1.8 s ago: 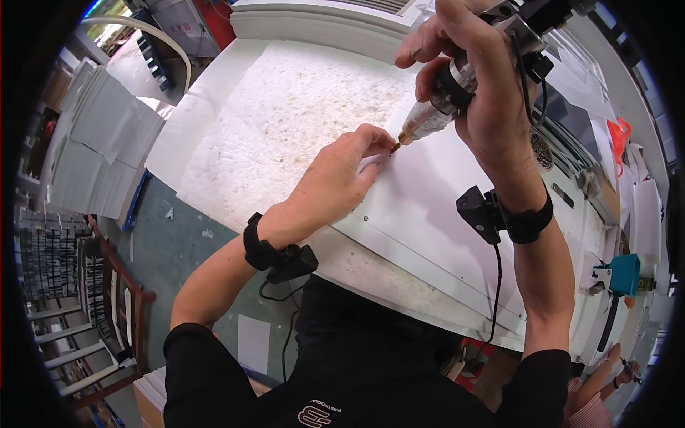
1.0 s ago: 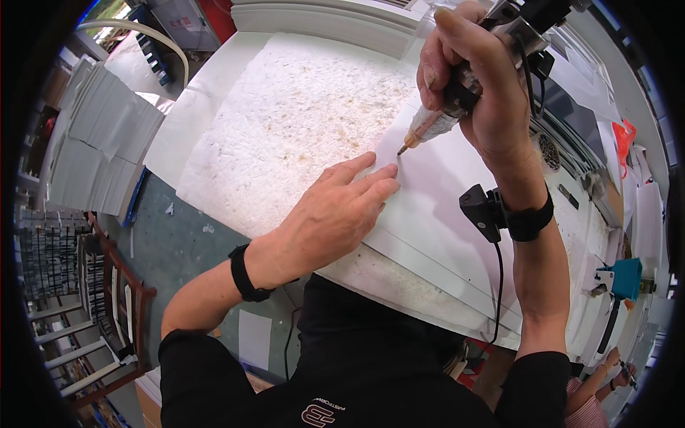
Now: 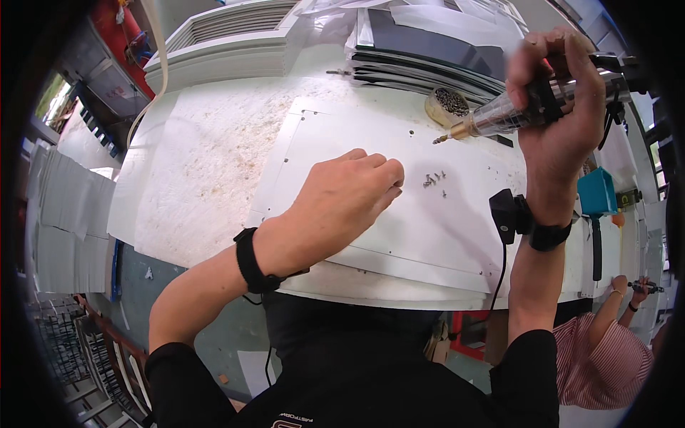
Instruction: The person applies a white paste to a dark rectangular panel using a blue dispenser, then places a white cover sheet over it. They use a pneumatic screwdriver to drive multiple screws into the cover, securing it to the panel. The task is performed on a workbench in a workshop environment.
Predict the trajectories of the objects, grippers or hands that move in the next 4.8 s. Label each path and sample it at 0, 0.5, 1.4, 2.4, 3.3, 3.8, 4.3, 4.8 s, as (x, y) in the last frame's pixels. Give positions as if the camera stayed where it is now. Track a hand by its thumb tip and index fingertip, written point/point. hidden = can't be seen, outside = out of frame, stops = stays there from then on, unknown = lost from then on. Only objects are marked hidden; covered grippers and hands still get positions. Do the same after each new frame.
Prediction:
pneumatic screwdriver: (546, 102) (566, 142) (488, 177) (296, 142) (198, 141) (202, 137) (524, 120) (576, 195)
small metal screw: hidden hidden (336, 236) (313, 216) (255, 213) (259, 215) hidden hidden
left hand: (394, 192)/(391, 186) (417, 185)/(413, 180) (321, 249)/(318, 244) (279, 232)/(279, 221) (252, 216)/(259, 197) (253, 220)/(256, 197) (325, 227)/(329, 211) (427, 196)/(439, 190)
right hand: (581, 51)/(537, 42) (592, 105)/(561, 102) (584, 83)/(552, 98) outside/(270, 45) (153, 129)/(185, 143) (162, 170)/(190, 169) (554, 52)/(506, 64) (596, 167)/(578, 167)

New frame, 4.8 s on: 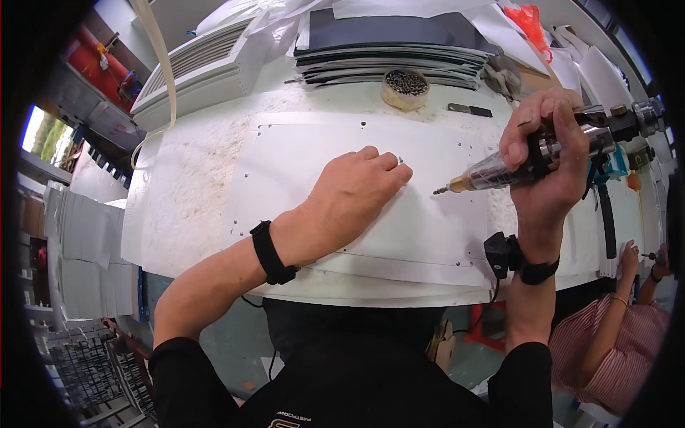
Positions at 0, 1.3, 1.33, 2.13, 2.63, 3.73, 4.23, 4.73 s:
pneumatic screwdriver: (546, 152) (461, 197) (457, 197) (357, 211) (342, 216) (352, 213) (543, 158) (554, 160)
small metal screw: hidden (364, 244) (364, 244) (359, 244) (341, 250) stops
left hand: (386, 187)/(398, 178) (339, 248)/(333, 236) (339, 248)/(333, 236) (336, 254)/(344, 241) (339, 264)/(346, 239) (339, 266)/(337, 253) (374, 173)/(370, 167) (372, 184)/(366, 178)
right hand: (565, 108)/(542, 116) (569, 110)/(522, 130) (567, 110)/(520, 130) (352, 139)/(348, 167) (299, 175)/(329, 184) (303, 174)/(327, 179) (568, 109)/(539, 113) (582, 123)/(553, 124)

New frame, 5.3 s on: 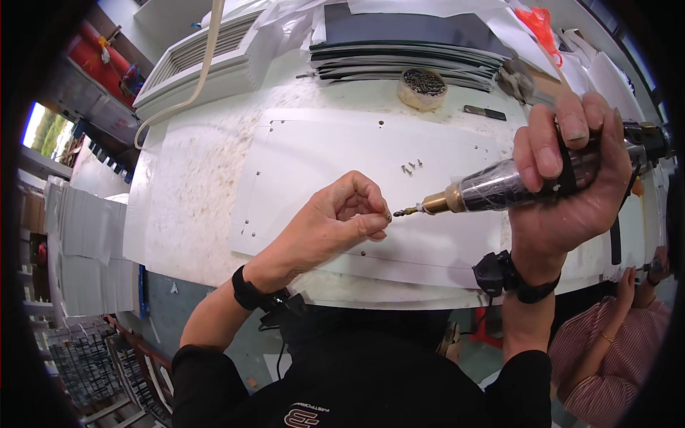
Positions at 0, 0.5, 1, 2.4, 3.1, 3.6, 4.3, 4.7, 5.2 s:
pneumatic screwdriver: (541, 174) (526, 171) (484, 99) (401, 40) (401, 41) (515, 73) (596, 207) (588, 217) (584, 218)
small metal screw: (389, 217) (392, 215) (380, 174) (384, 131) stops
small metal screw: hidden hidden hidden hidden hidden (408, 176) (410, 199) (429, 232) (432, 232)
left hand: (385, 217)/(378, 208) (381, 217)/(379, 206) (369, 176)/(369, 158) (363, 143)/(376, 127) (350, 145)/(375, 133) (397, 174)/(402, 162) (420, 200)/(423, 192) (444, 230)/(437, 226) (448, 230)/(441, 225)
right hand: (621, 127)/(593, 122) (611, 119)/(579, 118) (557, 20)/(514, 26) outside/(374, 19) (363, 20)/(368, 39) (529, 13)/(499, 30) (638, 183)/(619, 185) (642, 195)/(625, 201) (639, 197)/(622, 203)

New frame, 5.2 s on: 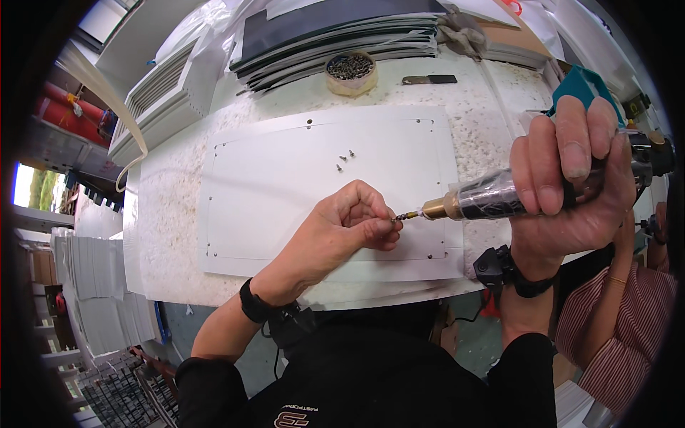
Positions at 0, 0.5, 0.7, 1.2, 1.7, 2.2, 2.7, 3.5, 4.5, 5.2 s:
pneumatic screwdriver: (541, 185) (541, 184) (550, 187) (559, 221) (545, 230) (530, 240) (541, 193) (542, 173) (536, 142) (520, 118)
small metal screw: (395, 219) (404, 220) (422, 230) (448, 239) (430, 244) (441, 243) stops
small metal screw: (338, 168) (338, 168) (338, 168) (338, 168) (338, 168) (338, 168) (342, 166) (394, 215) (435, 187) (441, 182)
left hand: (389, 221)/(380, 217) (395, 223)/(395, 212) (412, 237)/(419, 222) (427, 247)/(445, 233) (418, 239)/(440, 223) (407, 231)/(419, 213) (334, 172)/(334, 165) (385, 214)/(380, 205) (416, 198)/(424, 184) (416, 184)/(427, 168)
right hand: (625, 141)/(599, 155) (623, 131)/(596, 148) (612, 122)/(583, 146) (583, 185)/(555, 187) (535, 205)/(528, 213) (494, 265)/(504, 238) (613, 140)/(573, 143) (632, 119)/(601, 121) (578, 80)/(532, 88) (508, 59)/(487, 90)

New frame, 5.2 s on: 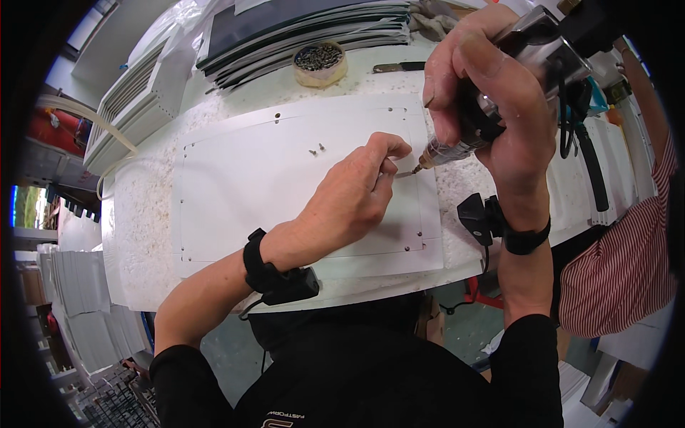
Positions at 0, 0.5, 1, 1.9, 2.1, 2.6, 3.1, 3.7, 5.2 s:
pneumatic screwdriver: (498, 96) (473, 83) (528, 135) (516, 139) (512, 136) (508, 134) (506, 135) (486, 47) (438, 31)
small metal screw: (312, 152) (312, 152) (308, 151) (358, 190) (362, 190) (363, 190) (367, 190) (401, 116) (394, 111)
left hand: (389, 175)/(400, 157) (387, 177)/(398, 155) (309, 158)/(308, 147) (354, 193)/(345, 183) (360, 193)/(353, 179) (362, 193)/(357, 179) (365, 194)/(359, 178) (389, 134)/(392, 122) (294, 138)/(298, 129)
right hand: (482, 33)/(460, 69) (427, 78)/(431, 95) (586, 87)/(550, 81) (593, 74)/(556, 73) (606, 87)/(568, 77) (595, 83)/(555, 75) (591, 89)/(554, 78) outside/(464, 0) (399, 7)/(406, 32)

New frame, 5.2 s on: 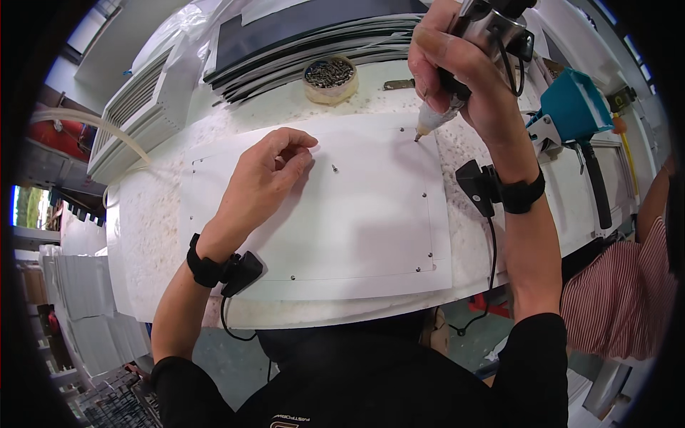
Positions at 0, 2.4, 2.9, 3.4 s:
pneumatic screwdriver: (466, 64) (140, 249) stops
panel with white cover sheet: (308, 209) (308, 209) (309, 207) (312, 244)
right hand: (426, 34)/(429, 58) (163, 250)/(145, 241) (445, 217)/(458, 185) (449, 290)/(468, 263)

